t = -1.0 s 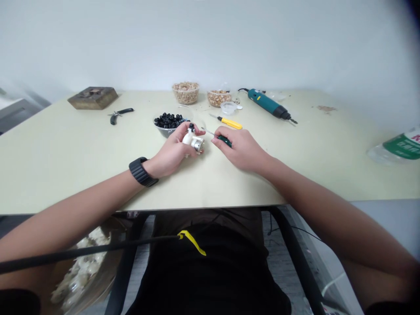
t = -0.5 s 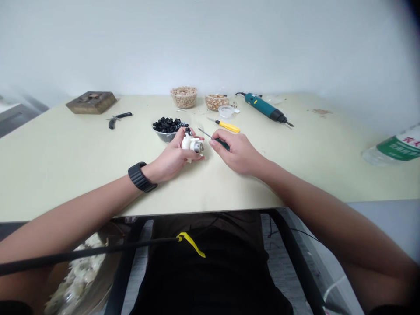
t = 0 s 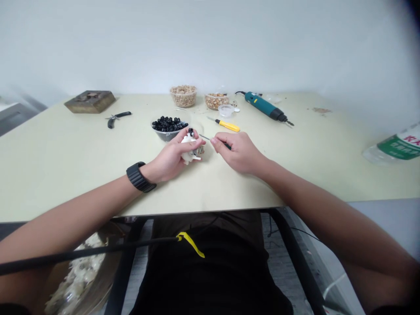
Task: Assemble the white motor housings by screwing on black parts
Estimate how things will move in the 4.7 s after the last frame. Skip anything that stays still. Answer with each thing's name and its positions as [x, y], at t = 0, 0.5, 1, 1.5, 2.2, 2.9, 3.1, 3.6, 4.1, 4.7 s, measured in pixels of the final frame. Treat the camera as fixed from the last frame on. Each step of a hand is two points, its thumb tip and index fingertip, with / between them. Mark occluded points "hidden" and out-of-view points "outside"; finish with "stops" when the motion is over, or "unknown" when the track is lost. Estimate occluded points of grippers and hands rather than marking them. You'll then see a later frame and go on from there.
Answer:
dark green-handled screwdriver: [218, 142] [216, 141] [218, 139] [211, 147] [215, 143] [213, 147] [213, 146] [214, 148] [213, 149] [211, 150]
left hand: [207, 140]/[196, 137] [194, 128]/[196, 138] [193, 126]/[193, 137] [189, 127]/[192, 137] [191, 130]/[192, 139] [193, 138]/[191, 138] stops
right hand: [210, 139]/[220, 150] [210, 140]/[216, 149] [209, 138]/[216, 147] [204, 143]/[205, 157] [207, 143]/[211, 154] [204, 146]/[211, 158] stops

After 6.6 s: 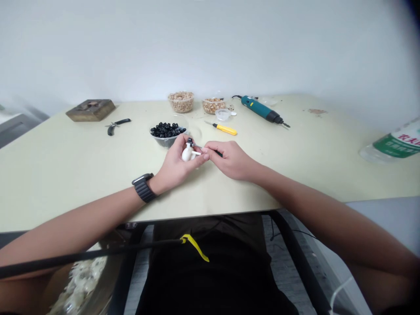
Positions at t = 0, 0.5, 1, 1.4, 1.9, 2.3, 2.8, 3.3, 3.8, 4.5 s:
left hand: [213, 157]/[194, 147] [204, 161]/[191, 145] [203, 158]/[190, 145] [203, 160]/[192, 147] [203, 159]/[192, 147] [203, 159]/[193, 148] [206, 162]/[193, 149] [210, 167]/[193, 150] [207, 164]/[193, 149] [205, 164]/[195, 150]
right hand: [202, 149]/[211, 161] [205, 150]/[206, 153] [206, 151]/[206, 153] [206, 151]/[206, 156] [207, 151]/[206, 156] [207, 149]/[207, 155] [207, 152]/[208, 157] [207, 150]/[209, 158] [206, 151]/[209, 158] [207, 151]/[215, 160]

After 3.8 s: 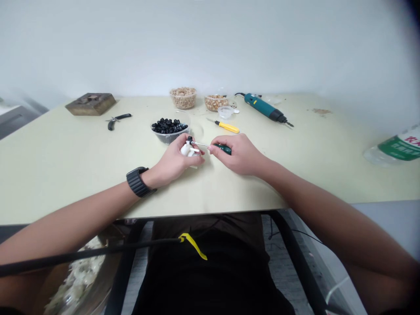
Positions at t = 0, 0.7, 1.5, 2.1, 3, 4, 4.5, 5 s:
right hand: [208, 148]/[210, 156] [209, 148]/[217, 158] [207, 151]/[214, 160] [206, 149]/[221, 158] [203, 148]/[213, 159] stops

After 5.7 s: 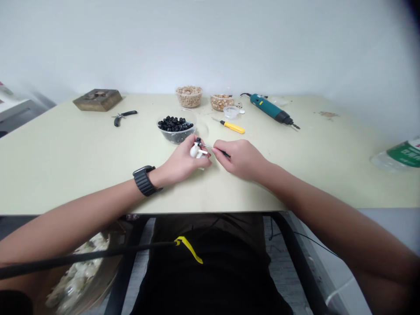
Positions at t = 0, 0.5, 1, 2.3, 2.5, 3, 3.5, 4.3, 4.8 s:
right hand: [213, 152]/[215, 159] [211, 151]/[220, 162] [213, 152]/[216, 160] [213, 147]/[225, 158] stops

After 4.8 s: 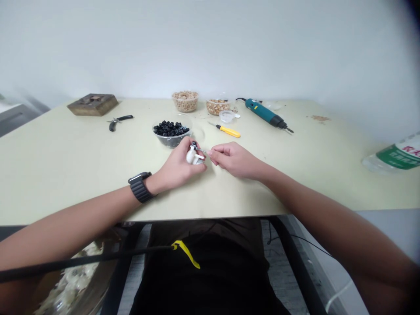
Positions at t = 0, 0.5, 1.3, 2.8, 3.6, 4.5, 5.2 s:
white motor housing with black part: [194, 156] [195, 156] [192, 159] [200, 155] [206, 162] [199, 171] [139, 192]
dark green-handled screwdriver: [215, 154] [215, 156] [213, 157] [226, 139] [222, 141] [224, 142] [223, 147]
left hand: [207, 168]/[196, 150] [207, 168]/[197, 153] [209, 168]/[201, 155] [209, 162]/[200, 149] [212, 174]/[198, 154] [203, 187]/[209, 174] [143, 203]/[152, 180]
right hand: [205, 153]/[219, 164] [206, 154]/[218, 165] [207, 158]/[215, 163] [215, 142]/[218, 145] [216, 145]/[216, 145] [216, 147]/[217, 148] [214, 153]/[218, 154]

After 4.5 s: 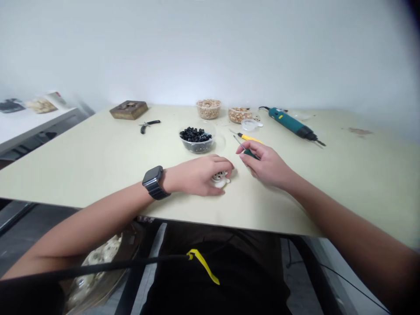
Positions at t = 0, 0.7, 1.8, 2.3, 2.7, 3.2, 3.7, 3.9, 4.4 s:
white motor housing with black part: [220, 178] [167, 191] hidden hidden hidden hidden hidden hidden hidden
dark green-handled screwdriver: [247, 151] [245, 156] [257, 171] [257, 167] [250, 163] [256, 153] [253, 153] [254, 153] [256, 150]
left hand: [223, 194]/[230, 182] [167, 202]/[176, 181] unknown
right hand: [239, 155]/[239, 156] [236, 161]/[238, 162] [252, 170]/[249, 169] [249, 168]/[249, 170] [244, 163]/[242, 165] [249, 159]/[246, 156] [247, 158]/[245, 156] [248, 157]/[245, 155] [250, 155]/[248, 153]

